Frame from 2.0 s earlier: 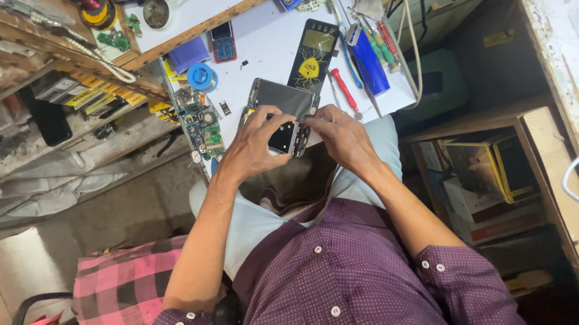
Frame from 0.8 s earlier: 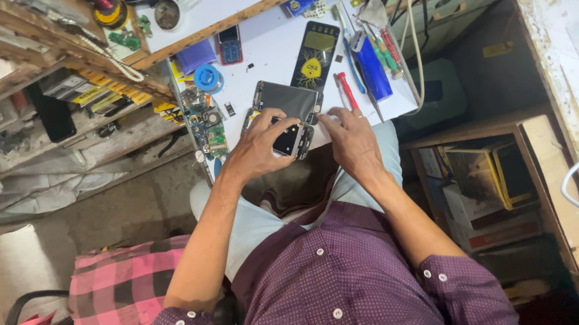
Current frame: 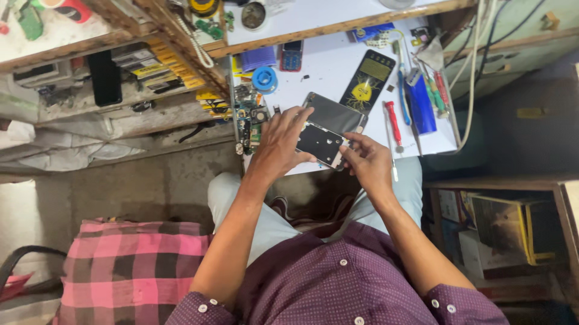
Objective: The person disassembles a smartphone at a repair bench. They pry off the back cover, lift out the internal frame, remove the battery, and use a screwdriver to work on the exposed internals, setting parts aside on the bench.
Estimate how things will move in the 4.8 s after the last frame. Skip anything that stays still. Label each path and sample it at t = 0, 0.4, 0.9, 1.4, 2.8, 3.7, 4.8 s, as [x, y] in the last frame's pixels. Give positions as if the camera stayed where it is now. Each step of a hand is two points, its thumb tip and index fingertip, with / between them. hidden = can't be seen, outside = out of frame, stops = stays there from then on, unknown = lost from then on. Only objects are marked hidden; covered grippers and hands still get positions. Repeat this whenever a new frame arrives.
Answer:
black phone frame with yellow tape: [319, 144] [336, 150] [338, 153] [344, 151] [337, 130] [341, 131] [330, 122]
gray phone body panel: [336, 115] [350, 120] [350, 117] [356, 114] [351, 93] [361, 97] [347, 85]
left hand: [311, 165]/[310, 111] [322, 167]/[318, 116] [325, 168]/[322, 119] [330, 165]/[328, 119] [327, 144]/[313, 94] [330, 142]/[311, 111] [332, 144]/[294, 111]
right hand: [342, 148]/[344, 135] [352, 148]/[359, 141] [345, 141]/[355, 139] [345, 139]/[354, 135] [344, 117]/[350, 114] [356, 120]/[361, 118] [342, 108]/[345, 107]

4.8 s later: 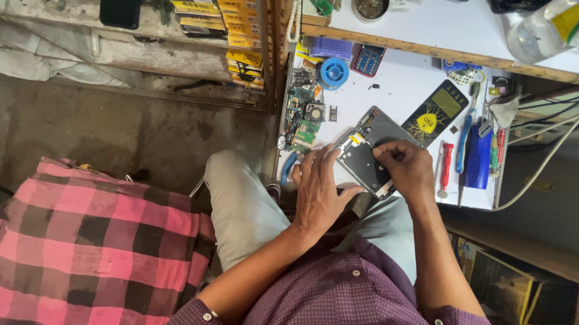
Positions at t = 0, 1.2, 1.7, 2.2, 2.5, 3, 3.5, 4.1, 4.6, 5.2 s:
gray phone body panel: [389, 131] [387, 138] [387, 137] [388, 138] [388, 138] [384, 133] [379, 130] [375, 124] [372, 123] [376, 130]
left hand: [361, 190]/[335, 148] [359, 196]/[347, 174] [376, 209]/[346, 158] [377, 206]/[344, 157] [374, 204]/[341, 156] [364, 195]/[340, 150] [360, 193]/[334, 146] [356, 189]/[330, 141] [358, 194]/[331, 140] [334, 176]/[344, 128]
right hand: [377, 153]/[379, 151] [374, 158]/[377, 155] [374, 159]/[376, 157] [368, 168]/[378, 154] [359, 189]/[379, 157] [374, 163]/[376, 154] [374, 158]/[371, 149] [357, 147]/[366, 145] [352, 147]/[363, 144] [351, 148]/[362, 150]

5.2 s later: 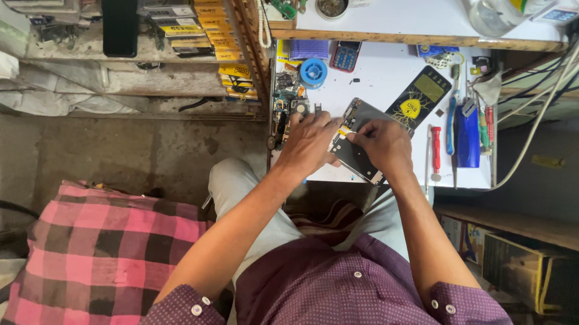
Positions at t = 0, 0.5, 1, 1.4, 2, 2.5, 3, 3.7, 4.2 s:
black phone frame with yellow tape: [356, 155] [357, 162] [362, 164] [365, 161] [363, 158] [382, 155] [381, 155] [374, 153] [370, 140]
gray phone body panel: [373, 116] [372, 120] [376, 122] [377, 121] [363, 122] [359, 125] [359, 124] [359, 114] [341, 138]
black ESD pad with yellow logo: [418, 100] [418, 100] [418, 100] [418, 100] [410, 97] [410, 89] [404, 83] stops
left hand: [337, 165]/[341, 117] [340, 171]/[341, 126] [343, 173]/[344, 129] [350, 174]/[343, 129] [353, 177]/[338, 137] [371, 188]/[354, 155] [351, 119]/[341, 102] [354, 130]/[355, 128] [351, 105]/[379, 92]
right hand: [351, 137]/[362, 138] [354, 143]/[362, 145] [358, 145]/[364, 147] [362, 148]/[366, 140] [368, 147]/[368, 141] [380, 139]/[378, 141] [382, 128]/[372, 127] [382, 147]/[361, 136] [355, 176]/[381, 146]

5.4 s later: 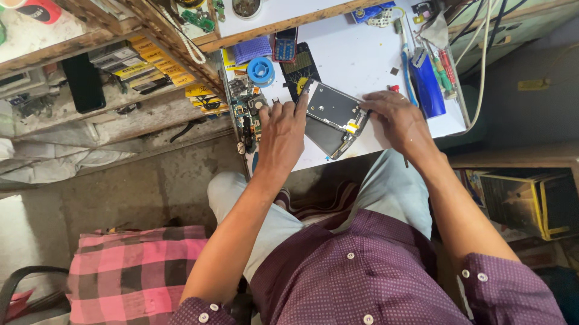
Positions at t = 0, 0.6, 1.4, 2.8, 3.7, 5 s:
black phone frame with yellow tape: [335, 107] [329, 106] [325, 108] [305, 97] [300, 85] [296, 74]
gray phone body panel: [326, 136] [320, 135] [313, 132] [290, 119] [285, 107] [290, 104]
black ESD pad with yellow logo: [301, 74] [246, 32] stops
left hand: [293, 121]/[303, 92] [303, 138]/[293, 94] [298, 140]/[292, 93] [276, 115]/[294, 70] [273, 105]/[286, 55] [276, 105]/[275, 51]
right hand: [375, 117]/[363, 104] [355, 136]/[362, 94] [349, 143]/[359, 99] [309, 158]/[320, 136] [313, 147]/[321, 120] [333, 126]/[328, 104]

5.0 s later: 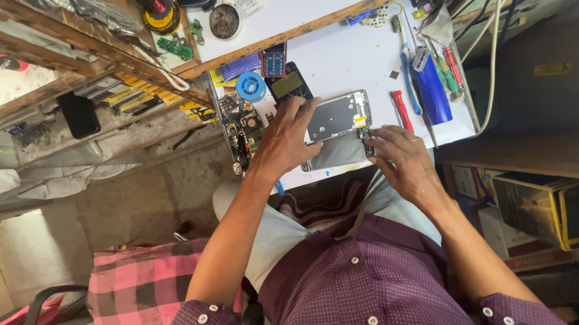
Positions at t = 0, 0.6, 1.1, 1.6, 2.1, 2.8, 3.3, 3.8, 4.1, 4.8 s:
black phone frame with yellow tape: [337, 116] [335, 114] [333, 112] [332, 106] stops
gray phone body panel: [337, 152] [335, 151] [330, 142] stops
thin metal pry tool: [397, 117] [397, 117] [397, 117] [402, 133] [411, 137] [440, 120] [419, 131] [418, 128] [415, 127] [402, 145]
left hand: [318, 145]/[315, 97] [316, 141]/[316, 93] [315, 140]/[312, 93] [313, 135]/[312, 86] [315, 130]/[314, 83] [315, 131]/[312, 82] [315, 135]/[311, 86] [314, 137]/[310, 88] stops
right hand: [373, 160]/[368, 141] [372, 161]/[363, 143] [409, 147]/[411, 133] [406, 153]/[417, 147] [417, 151]/[413, 127] [401, 121]/[407, 118] [390, 122]/[395, 120] [385, 122]/[388, 118] [381, 123]/[385, 119] [375, 129]/[375, 118]

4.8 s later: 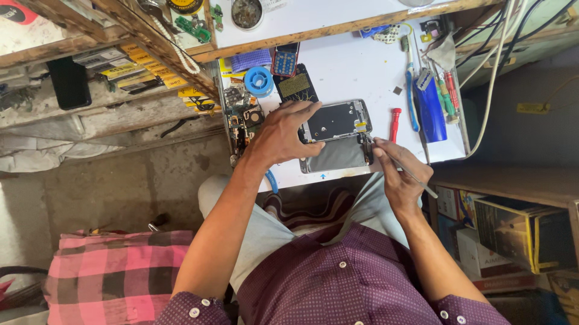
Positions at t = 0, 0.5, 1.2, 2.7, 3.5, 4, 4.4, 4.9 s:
thin metal pry tool: [403, 168] [393, 180] [388, 182] hidden hidden hidden hidden hidden
red precision screwdriver: [394, 127] [394, 127] [394, 127] [394, 127] [392, 124] [414, 115] [407, 117] [400, 122]
right hand: [378, 149]/[379, 139] [372, 151]/[375, 143] [367, 155]/[370, 145] [403, 141]/[403, 139] [391, 135]/[394, 103] [397, 123]/[444, 95] [394, 125]/[435, 105] [388, 131]/[424, 109]

